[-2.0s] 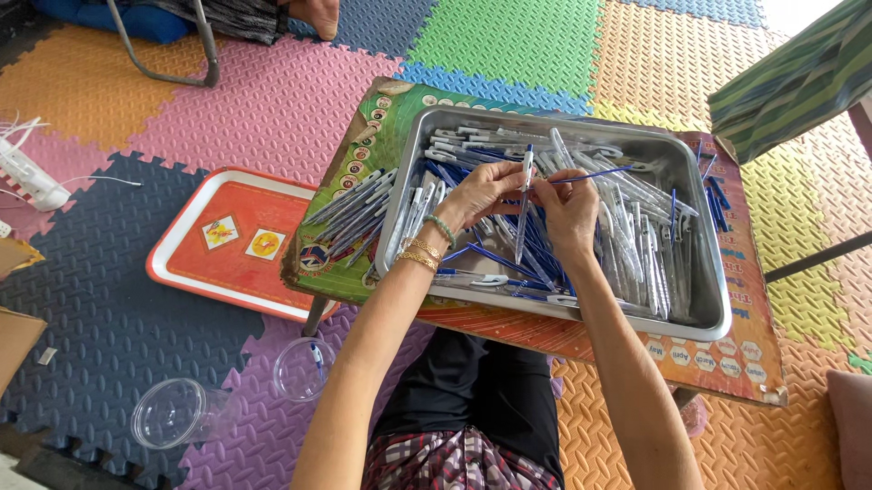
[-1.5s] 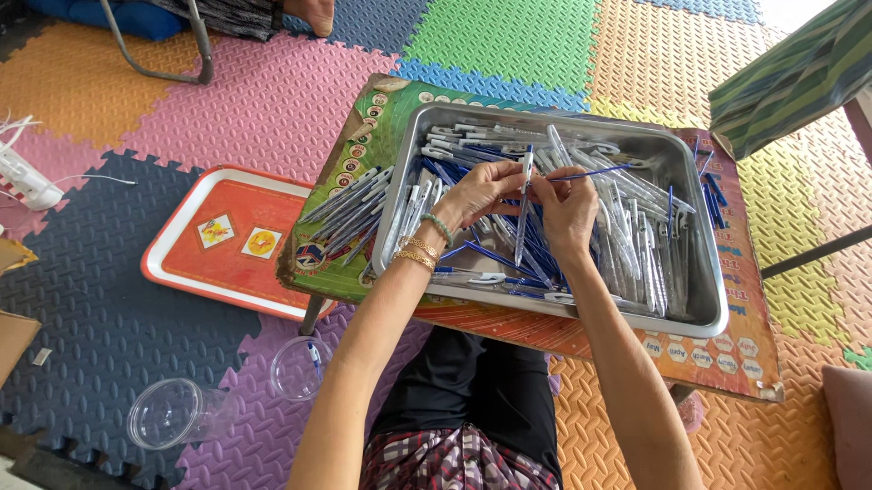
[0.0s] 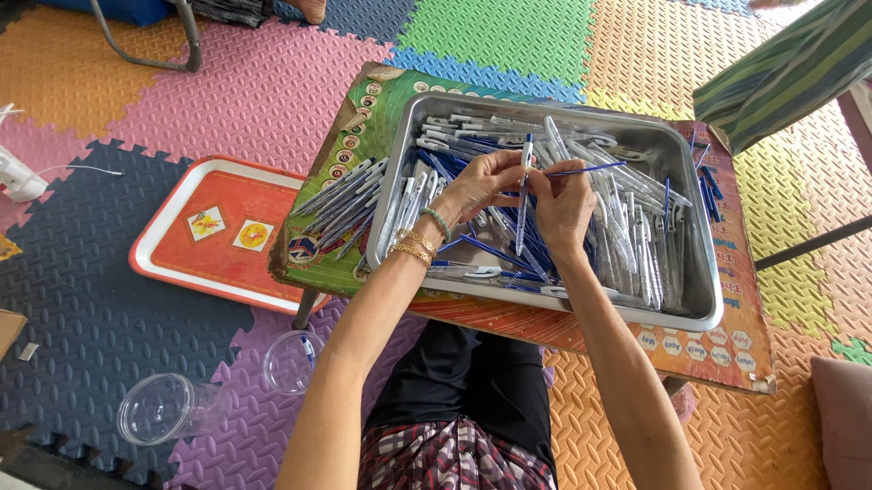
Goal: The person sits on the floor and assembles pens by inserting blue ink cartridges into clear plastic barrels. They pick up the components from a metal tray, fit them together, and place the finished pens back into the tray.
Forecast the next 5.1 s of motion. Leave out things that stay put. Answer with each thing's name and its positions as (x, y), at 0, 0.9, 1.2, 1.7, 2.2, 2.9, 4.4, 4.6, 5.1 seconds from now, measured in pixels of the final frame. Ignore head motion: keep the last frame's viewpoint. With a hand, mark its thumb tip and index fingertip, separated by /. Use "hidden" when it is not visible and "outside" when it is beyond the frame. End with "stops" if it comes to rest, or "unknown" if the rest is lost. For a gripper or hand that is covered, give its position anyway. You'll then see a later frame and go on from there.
left hand: (530, 168)/(535, 156) (518, 153)/(523, 152) (520, 155)/(525, 152) (524, 160)/(526, 154) (520, 148)/(524, 148) (518, 146)/(521, 138) (521, 149)/(518, 143) (522, 141)/(518, 143) (502, 125)/(497, 131)

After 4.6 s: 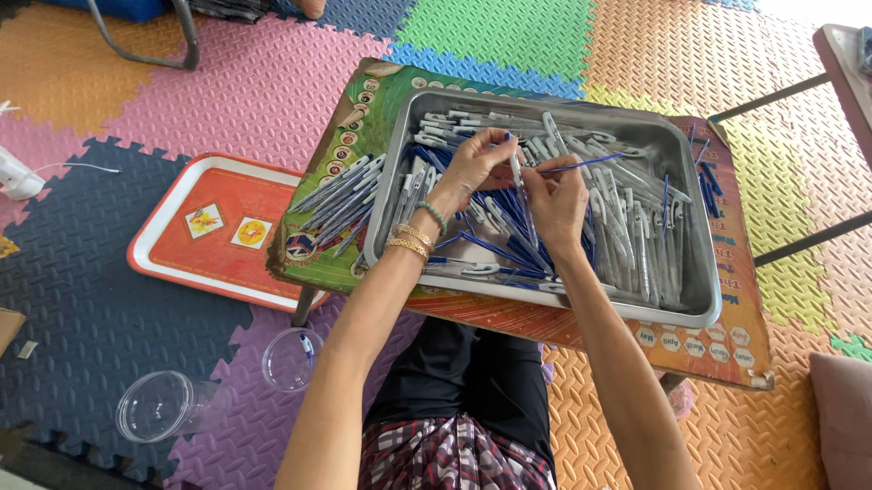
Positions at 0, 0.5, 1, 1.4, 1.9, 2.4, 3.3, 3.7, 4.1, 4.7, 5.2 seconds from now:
thin blue ink cartridge: (580, 163) (581, 164) (575, 169) (571, 156) (597, 165) (600, 166) (521, 134) (539, 133) (572, 158) (545, 172) (551, 172)
clear pen barrel with white clip: (522, 196) (518, 183) (530, 197) (546, 190) (535, 190) (539, 180) (501, 194) (502, 200) (504, 206) (507, 217) (508, 217)
blue ink cartridge: (510, 140) (495, 138) (456, 133) (465, 134) (474, 136) (435, 124) (471, 159) (485, 172) (472, 162) (455, 136) hidden
left hand: (520, 138)/(515, 139) (500, 121)/(495, 128) (438, 106)/(442, 112) (534, 169)/(532, 170) (490, 121)/(490, 133) (441, 101)/(457, 110) (524, 156)/(525, 157) (504, 143)/(508, 143) (476, 129)/(484, 128) (463, 138)/(461, 115) (457, 153)/(468, 150)
right hand: (525, 170)/(541, 168) (528, 168)/(540, 169) (529, 194)/(545, 186) (550, 190)/(558, 179) (543, 181)/(554, 172) (544, 173)/(557, 169) (533, 172)/(535, 169) (540, 170)/(547, 166) (531, 177)/(542, 170) (495, 194)/(509, 190) (503, 191)/(512, 191)

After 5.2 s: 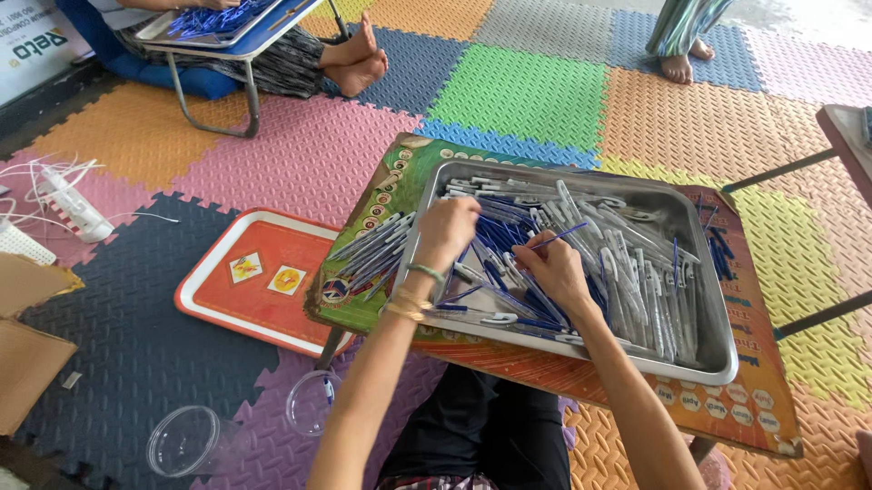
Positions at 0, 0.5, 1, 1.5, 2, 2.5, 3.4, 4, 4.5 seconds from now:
thin blue ink cartridge: (559, 235) (550, 238) (551, 238) (590, 233) (568, 243) (565, 245) (564, 250) (564, 250) (556, 252)
clear pen barrel with white clip: hidden (371, 231) (366, 203) (486, 243) (499, 264) (506, 269) stops
left hand: (474, 216)/(485, 214) (381, 223)/(381, 218) (378, 205)/(370, 201) (497, 226)/(505, 218) (504, 238)/(510, 228) (506, 244)/(514, 230) (506, 244)/(517, 225) (509, 245)/(517, 231) (508, 245)/(512, 223)
right hand: (514, 251)/(523, 251) (509, 253)/(518, 252) (512, 254)/(520, 252) (547, 228)/(550, 227) (518, 243)/(524, 239) (512, 251)/(522, 246) (512, 254)/(520, 249) stops

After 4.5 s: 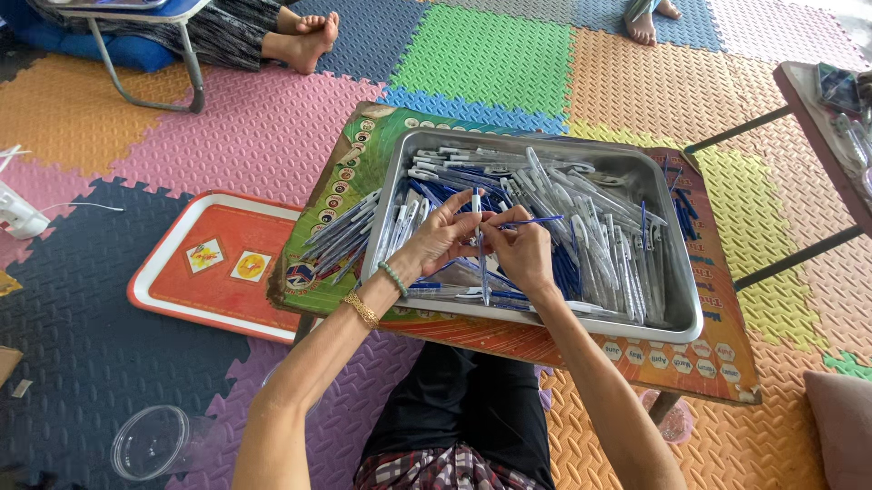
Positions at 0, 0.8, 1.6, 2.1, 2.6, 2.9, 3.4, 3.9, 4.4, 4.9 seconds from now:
thin blue ink cartridge: (529, 220) (526, 216) (548, 215) (542, 213) (524, 210) (514, 208) (557, 215) (542, 209) (538, 200) (574, 194)
clear pen barrel with white clip: (481, 248) (487, 250) (498, 232) (493, 233) (500, 226) (502, 225) (524, 235) (514, 228) (511, 232) (535, 228)
blue ink cartridge: hidden hidden (481, 190) (478, 185) (479, 183) (482, 189) (487, 200) (492, 211) (492, 215) (502, 214)
left hand: (480, 216)/(483, 192) (476, 196)/(477, 200) (474, 170)/(481, 176) (483, 169)/(476, 180) (488, 182)/(486, 176) (504, 200)/(500, 215) (486, 199)/(464, 221) (494, 203)/(488, 214) (501, 220)/(502, 219) (498, 220)/(501, 212)
right hand: (485, 229)/(487, 224) (477, 232)/(486, 227) (497, 217)/(505, 216) (496, 219)/(502, 217) (506, 245)/(506, 247) (516, 240)/(515, 238) (527, 244)/(524, 235) (506, 216)/(512, 207) (505, 207)/(509, 202) (532, 207)/(538, 202)

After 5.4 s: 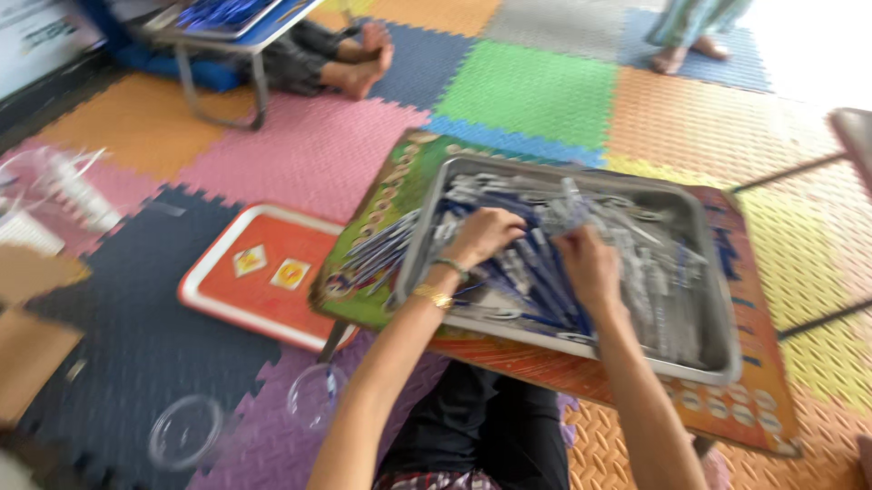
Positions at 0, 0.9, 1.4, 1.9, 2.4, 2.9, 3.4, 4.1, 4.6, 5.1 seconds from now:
thin blue ink cartridge: (579, 225) (552, 217) (553, 216) (563, 215) (647, 225) (650, 224) (643, 221) (651, 224) (641, 228) (641, 229)
clear pen barrel with white clip: hidden (395, 226) (394, 224) (373, 197) (525, 195) (566, 239) (572, 239) stops
left hand: (526, 230)/(528, 226) (398, 210)/(398, 214) (405, 216)/(401, 216) (384, 194)/(382, 195) (540, 182)/(539, 177) (576, 219)/(581, 211) (582, 226)/(588, 205) (586, 234)/(590, 204) stops
right hand: (555, 239)/(568, 238) (546, 241)/(560, 239) (549, 239)/(561, 238) (552, 238)/(566, 237) (605, 215)/(602, 214) (605, 213)/(606, 211) (591, 215)/(600, 210) (591, 216)/(601, 214) stops

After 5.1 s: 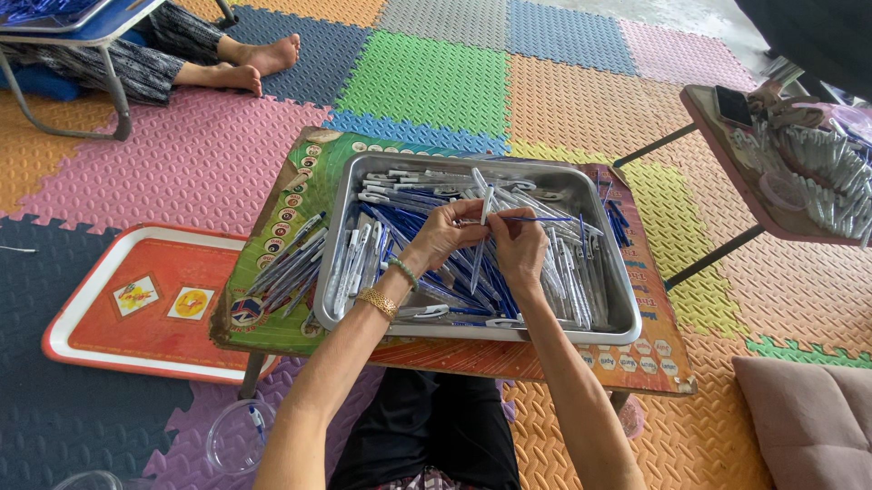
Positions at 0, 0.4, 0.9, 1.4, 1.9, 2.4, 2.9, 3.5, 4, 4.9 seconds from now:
thin blue ink cartridge: (537, 219) (538, 220) (540, 220) (530, 223) (528, 214) (518, 217) (519, 216) (524, 214) (520, 214) (515, 215)
left hand: (494, 232)/(491, 200) (491, 229)/(488, 198) (490, 228)/(489, 196) (491, 227)/(486, 199) (496, 232)/(484, 188) (472, 203)/(472, 205) (469, 201)/(474, 197) (466, 202)/(471, 194) (470, 209)/(478, 198) (479, 215)/(477, 196)
right hand: (492, 216)/(499, 215) (491, 215)/(499, 214) (489, 215)/(498, 214) (487, 218)/(496, 216) (487, 221)/(496, 217) (482, 222)/(488, 222) (481, 219)/(487, 220) (486, 216)/(495, 215) (477, 222)/(487, 216) (476, 224)/(486, 220)

